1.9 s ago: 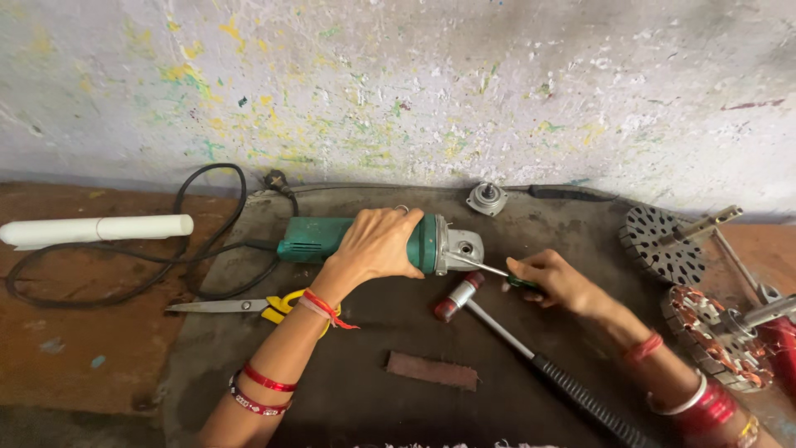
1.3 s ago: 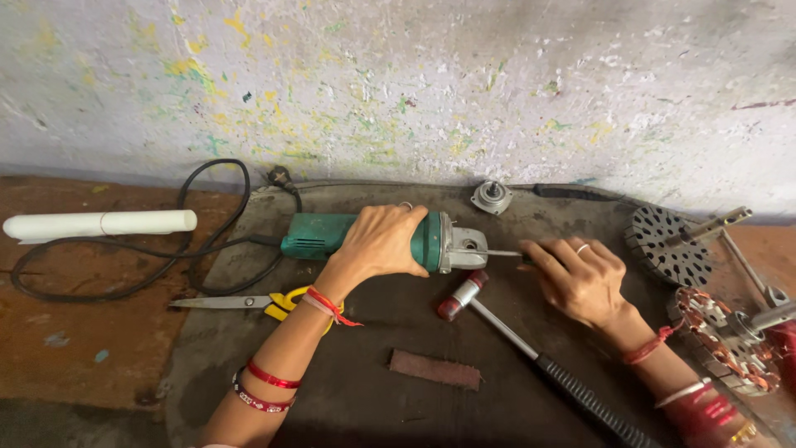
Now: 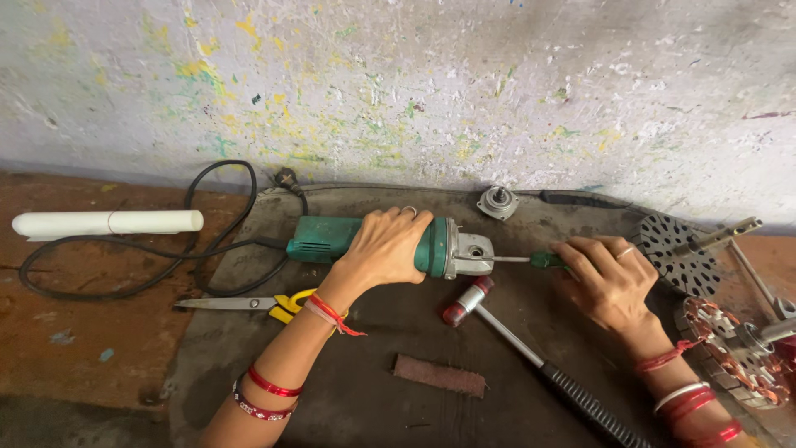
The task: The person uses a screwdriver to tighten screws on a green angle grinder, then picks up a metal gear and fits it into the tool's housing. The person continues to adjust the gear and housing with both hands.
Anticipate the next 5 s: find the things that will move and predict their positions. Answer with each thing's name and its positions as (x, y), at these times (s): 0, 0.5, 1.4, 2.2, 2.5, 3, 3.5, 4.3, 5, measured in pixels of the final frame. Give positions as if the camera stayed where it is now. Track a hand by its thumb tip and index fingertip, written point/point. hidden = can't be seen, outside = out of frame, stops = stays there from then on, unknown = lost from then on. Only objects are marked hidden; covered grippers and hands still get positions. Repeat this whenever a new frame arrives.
green angle grinder: (389, 244) (389, 245) (389, 245) (389, 246) (390, 246) (395, 227) (394, 235) (396, 232) (394, 219)
green-handled screwdriver: (522, 260) (519, 269) (523, 270) (553, 233) (534, 235) (536, 227) (525, 238) (524, 255) (524, 248)
left hand: (416, 275)/(422, 223) (419, 275)/(417, 227) (419, 275)/(419, 224) (419, 277)/(424, 217) (422, 277)/(420, 215) (423, 223)/(407, 198) (445, 269)/(437, 199) (426, 261)/(425, 207) (426, 252)/(421, 192)
right hand: (561, 271)/(558, 244) (543, 282)/(549, 263) (543, 279)/(549, 259) (558, 240)/(561, 250) (543, 248)/(550, 238) (547, 240)/(550, 237) (538, 255)/(545, 240) (542, 268)/(550, 249) (538, 262)/(547, 241)

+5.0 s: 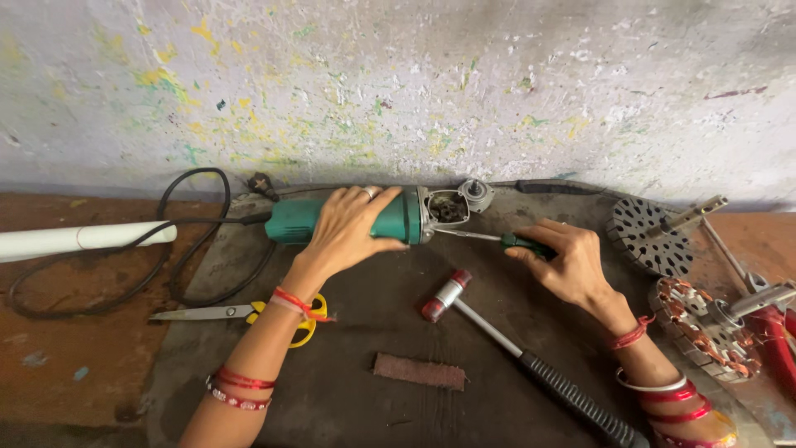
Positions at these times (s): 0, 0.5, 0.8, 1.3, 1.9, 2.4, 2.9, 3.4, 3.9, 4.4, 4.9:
green-handled screwdriver: (496, 239) (496, 237) (495, 239) (493, 240) (494, 240) (493, 245) (493, 245) (488, 245) (488, 245) (485, 246) (486, 253)
left hand: (401, 247)/(393, 188) (398, 249)/(397, 193) (399, 256)/(397, 198) (424, 253)/(400, 195) (427, 253)/(400, 195) (425, 253)/(398, 197) (425, 260)/(397, 196) stops
right hand: (511, 251)/(518, 230) (512, 250)/(518, 228) (511, 250)/(515, 229) (513, 252)/(515, 229) (512, 252)/(515, 229) (507, 264)/(515, 237) (509, 253)/(511, 230) (496, 259)/(507, 237) (503, 253)/(509, 237) (503, 256)/(500, 235) (495, 268)/(496, 251)

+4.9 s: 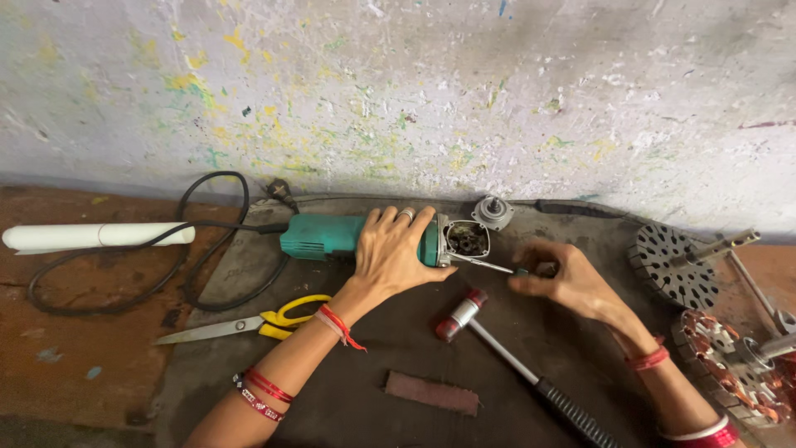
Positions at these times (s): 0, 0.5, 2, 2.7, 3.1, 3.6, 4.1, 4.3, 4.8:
right hand: (517, 286)/(518, 269) (535, 268)/(532, 248) (538, 282)/(533, 262) (550, 283)/(535, 264) (549, 280)/(533, 263) (544, 278)/(534, 263) (536, 278)/(533, 267) (533, 279)/(531, 260) (521, 283)/(529, 257)

